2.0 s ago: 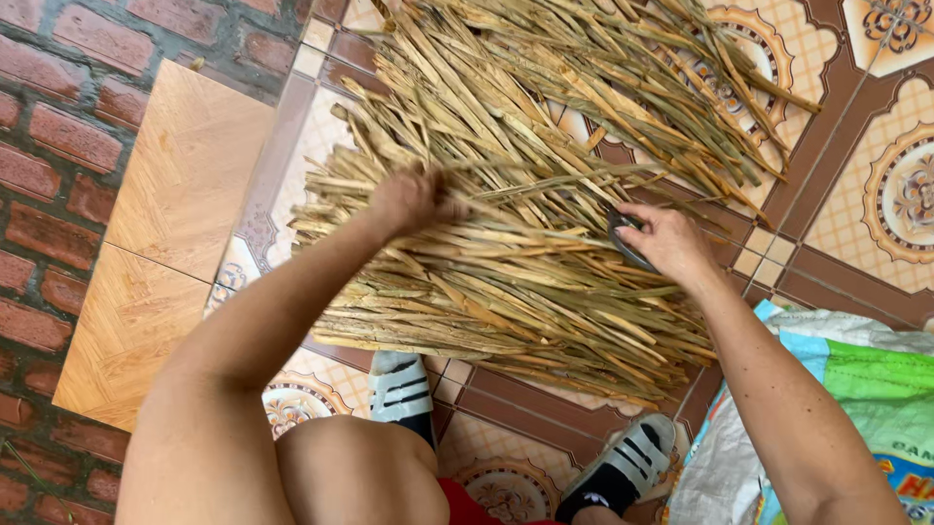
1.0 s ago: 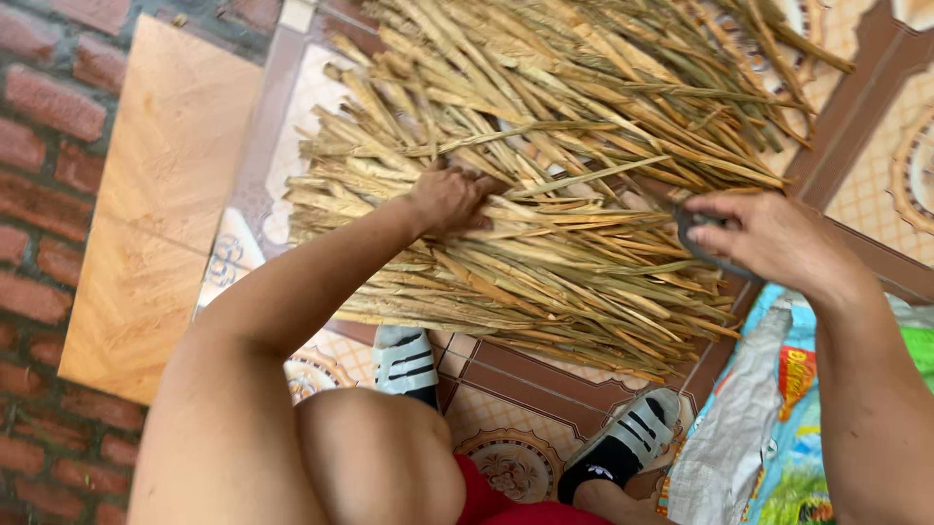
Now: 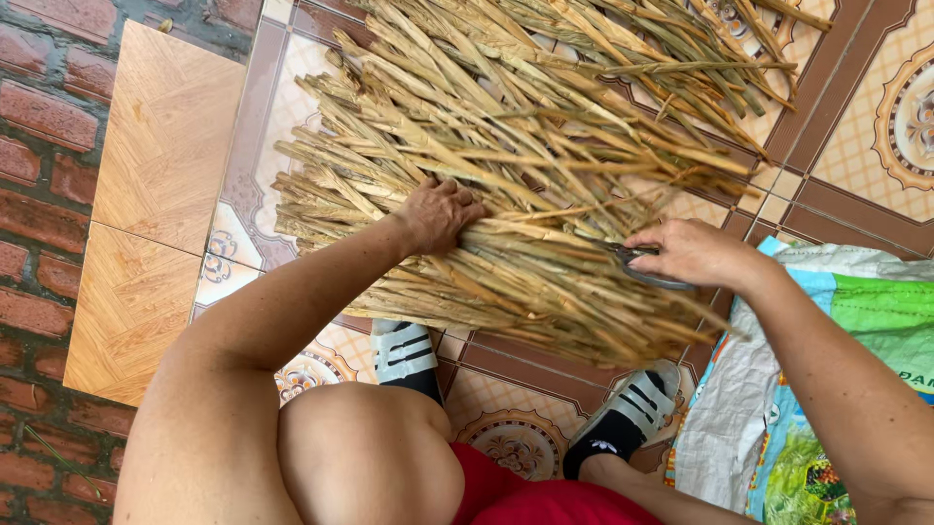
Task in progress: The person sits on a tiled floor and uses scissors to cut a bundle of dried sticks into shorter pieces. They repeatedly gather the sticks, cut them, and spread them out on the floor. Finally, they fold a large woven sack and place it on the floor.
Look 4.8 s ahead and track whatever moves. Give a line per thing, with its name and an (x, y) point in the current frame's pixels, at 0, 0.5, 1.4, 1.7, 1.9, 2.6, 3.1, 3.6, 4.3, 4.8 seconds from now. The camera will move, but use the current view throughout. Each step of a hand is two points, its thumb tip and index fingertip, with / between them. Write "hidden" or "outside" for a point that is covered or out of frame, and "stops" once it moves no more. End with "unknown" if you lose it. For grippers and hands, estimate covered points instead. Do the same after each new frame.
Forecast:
black metal scissors: (630, 258) (666, 224) (635, 235) (577, 253) (588, 240) (579, 243) (589, 233) (606, 211) (573, 244) (568, 269)
bundle of long dried stalks: (504, 219) (496, 219) (502, 210) (494, 224) (501, 219) (496, 210) (495, 217) (491, 222) (497, 223) (491, 234)
left hand: (459, 238)/(487, 211) (470, 234)/(488, 194) (427, 124)/(422, 120) (443, 179)/(441, 165) (320, 88)/(282, 60) (360, 125)/(380, 130) (483, 251)/(486, 186) (468, 256)/(473, 217) (467, 262)/(471, 217) (442, 263)/(431, 252)
right hand: (634, 266)/(626, 246) (663, 230)/(660, 208) (643, 251)/(637, 220) (577, 258)/(575, 230) (594, 255)/(593, 225) (586, 254)/(573, 225) (595, 239)/(588, 220) (612, 224)/(614, 203) (577, 261)/(575, 234) (575, 276)/(562, 260)

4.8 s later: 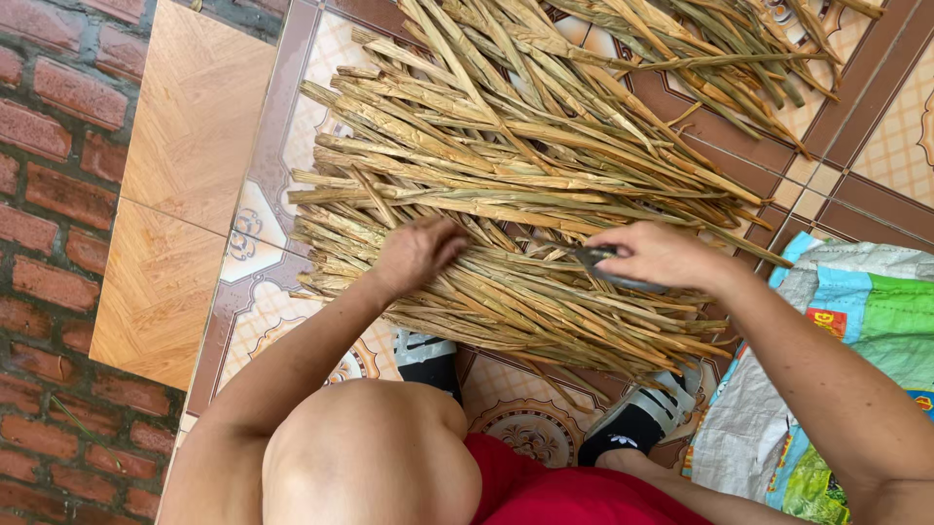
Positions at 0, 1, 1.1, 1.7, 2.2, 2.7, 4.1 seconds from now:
black metal scissors: (595, 258) (681, 188) (677, 207) (677, 196) (673, 9) (634, 45) (558, 255)
bundle of long dried stalks: (518, 219) (523, 207) (515, 212) (522, 205) (519, 191) (494, 203) (504, 245)
left hand: (467, 246)/(455, 235) (479, 191)/(506, 166) (471, 225)/(503, 202) (500, 243)/(514, 195) (495, 312)/(502, 284) (430, 427)/(431, 397) (434, 335)/(439, 288)
right hand: (603, 266)/(589, 248) (686, 199)/(683, 177) (683, 214)/(680, 190) (680, 203)/(676, 185) (680, 15)/(678, 4) (621, 65)/(646, 40) (571, 276)/(565, 245)

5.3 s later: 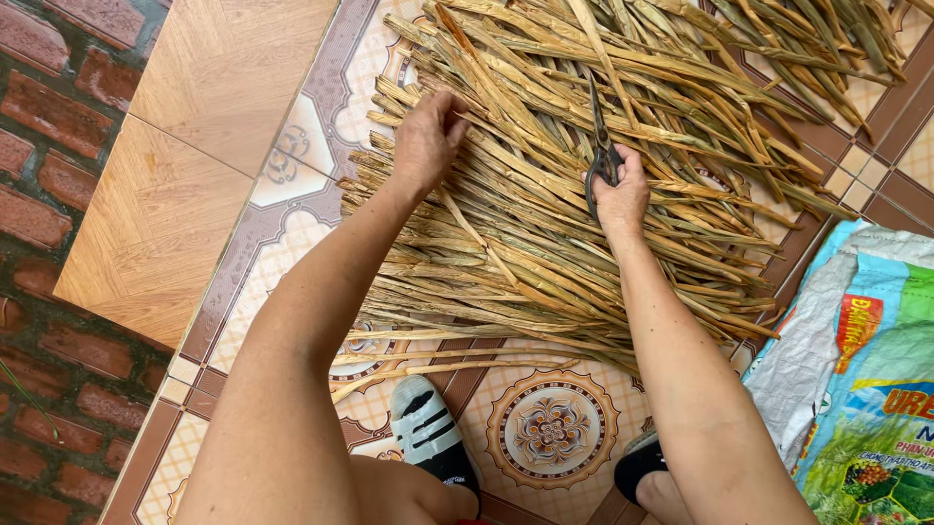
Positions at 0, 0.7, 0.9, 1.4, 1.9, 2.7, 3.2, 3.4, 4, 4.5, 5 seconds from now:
black metal scissors: (601, 153) (597, 157) (596, 156) (597, 158) (596, 155) (576, 197) (833, 283) (896, 358) (587, 198) (619, 255) (602, 214)
bundle of long dried stalks: (569, 182) (569, 182) (569, 182) (569, 182) (569, 182) (569, 182) (569, 182) (569, 182) (566, 211) stops
short dried stalk piece: hidden hidden (441, 105) (359, 81) (308, 70) (534, 210) (643, 246) (688, 260) (823, 304) stops
left hand: (464, 122)/(459, 123) (455, 107)/(455, 114) (409, 97)/(406, 96) (313, 63)/(315, 57) (269, 76)/(284, 73) (523, 196)/(527, 214) (483, 188)/(495, 176) (463, 231)/(476, 206) (467, 295)/(502, 270) (467, 242)/(486, 222) (476, 285)/(486, 274)
right hand: (584, 172)/(608, 148) (579, 177)/(601, 154) (579, 176)/(601, 153) (580, 176)/(601, 154) (579, 175)/(601, 153) (544, 218)/(568, 189) (841, 268)/(857, 263) (932, 336)/outside (595, 220)/(600, 187) (599, 280)/(620, 239) (594, 247)/(617, 208)

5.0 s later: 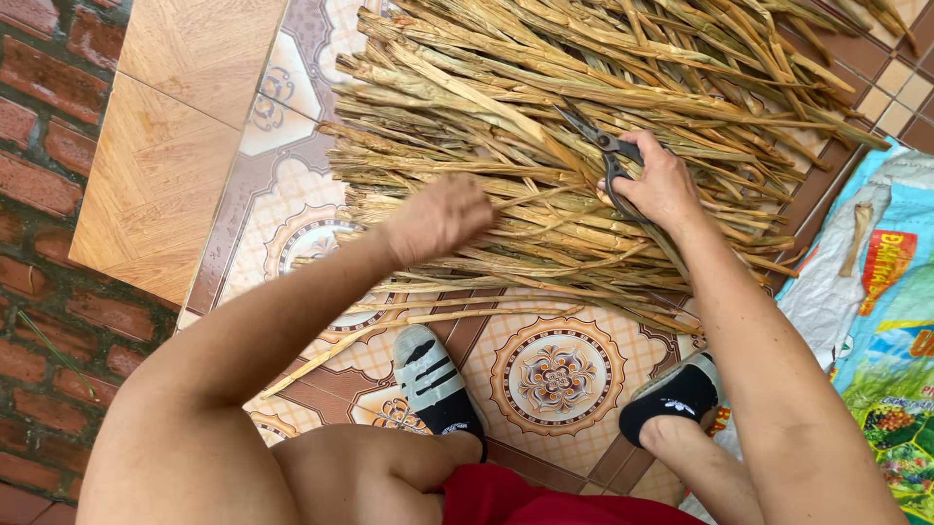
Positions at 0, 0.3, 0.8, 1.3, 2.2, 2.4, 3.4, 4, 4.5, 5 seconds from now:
black metal scissors: (610, 150) (642, 194) (543, 261) (583, 181) (542, 205) (529, 242) (521, 198) (520, 206) (521, 211) (793, 236)
bundle of long dried stalks: (569, 153) (557, 162) (546, 175) (542, 190) (537, 192) (540, 192) (529, 186) (548, 172) (558, 138) (548, 165)
left hand: (474, 228)/(485, 216) (449, 322)/(461, 307) (409, 320)/(424, 293) (440, 280)/(469, 252) (443, 312)/(481, 272) (441, 295)/(469, 267) (436, 278)/(428, 258) (444, 263)/(448, 243) (443, 265)/(457, 240) (442, 262)/(448, 239)
right hand: (601, 186)/(626, 143) (619, 224)/(644, 180) (553, 279)/(549, 246) (581, 210)/(592, 174) (548, 228)/(559, 195) (531, 256)/(526, 222) (537, 221)/(534, 186) (537, 229)/(530, 200) (536, 245)/(538, 201) (774, 262)/(801, 233)

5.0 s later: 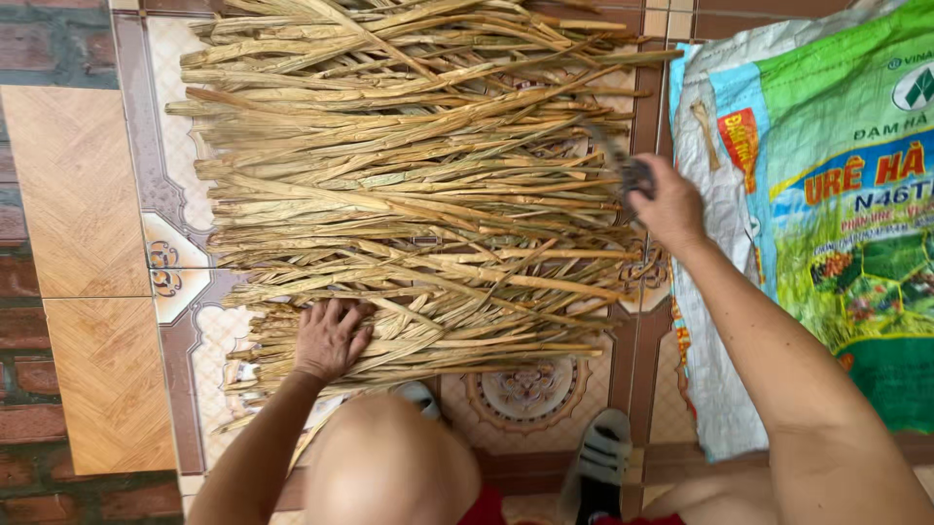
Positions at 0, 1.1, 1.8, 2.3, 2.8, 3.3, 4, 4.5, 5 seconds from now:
black metal scissors: (628, 169) (706, 216) stops
bundle of long dried stalks: (416, 204) (459, 282) (455, 291) (426, 304) (426, 304) (432, 316) (426, 326) (431, 325) (436, 332)
left hand: (367, 330)/(364, 308) (343, 354)/(332, 329) (415, 357)/(422, 338) (395, 386)/(407, 385) (404, 371)/(402, 373) (408, 413)/(419, 411) (401, 413)/(398, 415) (392, 423)/(385, 426) (414, 397)/(390, 369)
right hand: (632, 194)/(638, 161) (447, 348)/(428, 319) (470, 331)/(469, 329) (455, 372)/(430, 353) (450, 378)/(417, 359) (475, 391)/(453, 368) (444, 360)/(426, 347) (443, 387)/(422, 376) (444, 290)/(424, 251)

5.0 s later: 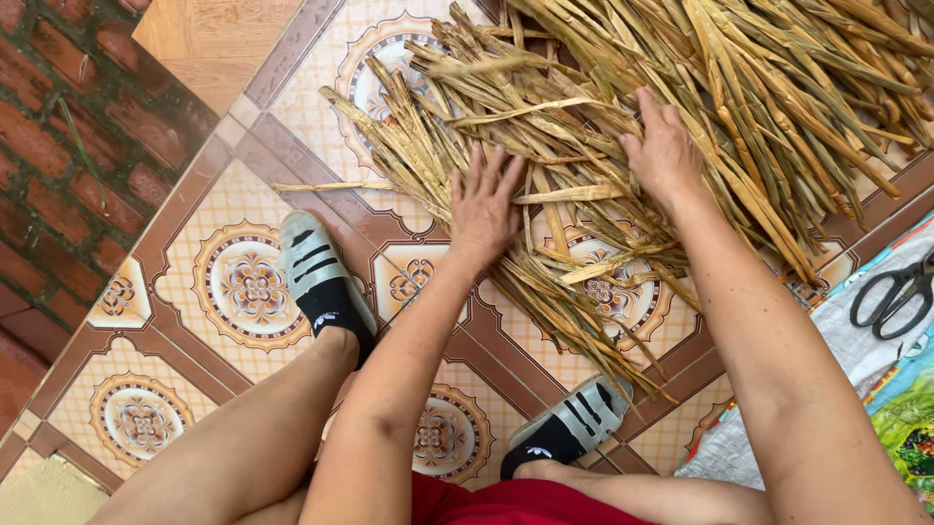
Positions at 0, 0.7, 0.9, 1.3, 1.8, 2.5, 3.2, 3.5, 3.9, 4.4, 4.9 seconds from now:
bundle of long dried stalks: (584, 168) (592, 175) (580, 173) (574, 178) (579, 172) (578, 177) (576, 182) (569, 185) (570, 179) (582, 189) (582, 189)
left hand: (507, 207)/(518, 158) (535, 216)/(547, 206) (549, 220)/(560, 193) (537, 243)/(536, 228) (416, 212)/(419, 189) (437, 179)/(451, 168) (404, 207)/(394, 191) (427, 217)/(438, 199) (423, 204)/(415, 196) (500, 168)/(495, 151) (418, 193)/(430, 180)
right hand: (623, 140)/(649, 84) (608, 216)/(608, 194) (600, 254)/(606, 240) (595, 299)/(610, 304) (603, 295)/(622, 295) (522, 291)/(531, 294) (653, 209)/(646, 199) (584, 245)/(576, 235) (524, 240)/(516, 235) (496, 216)/(510, 180) (458, 239)/(463, 236)

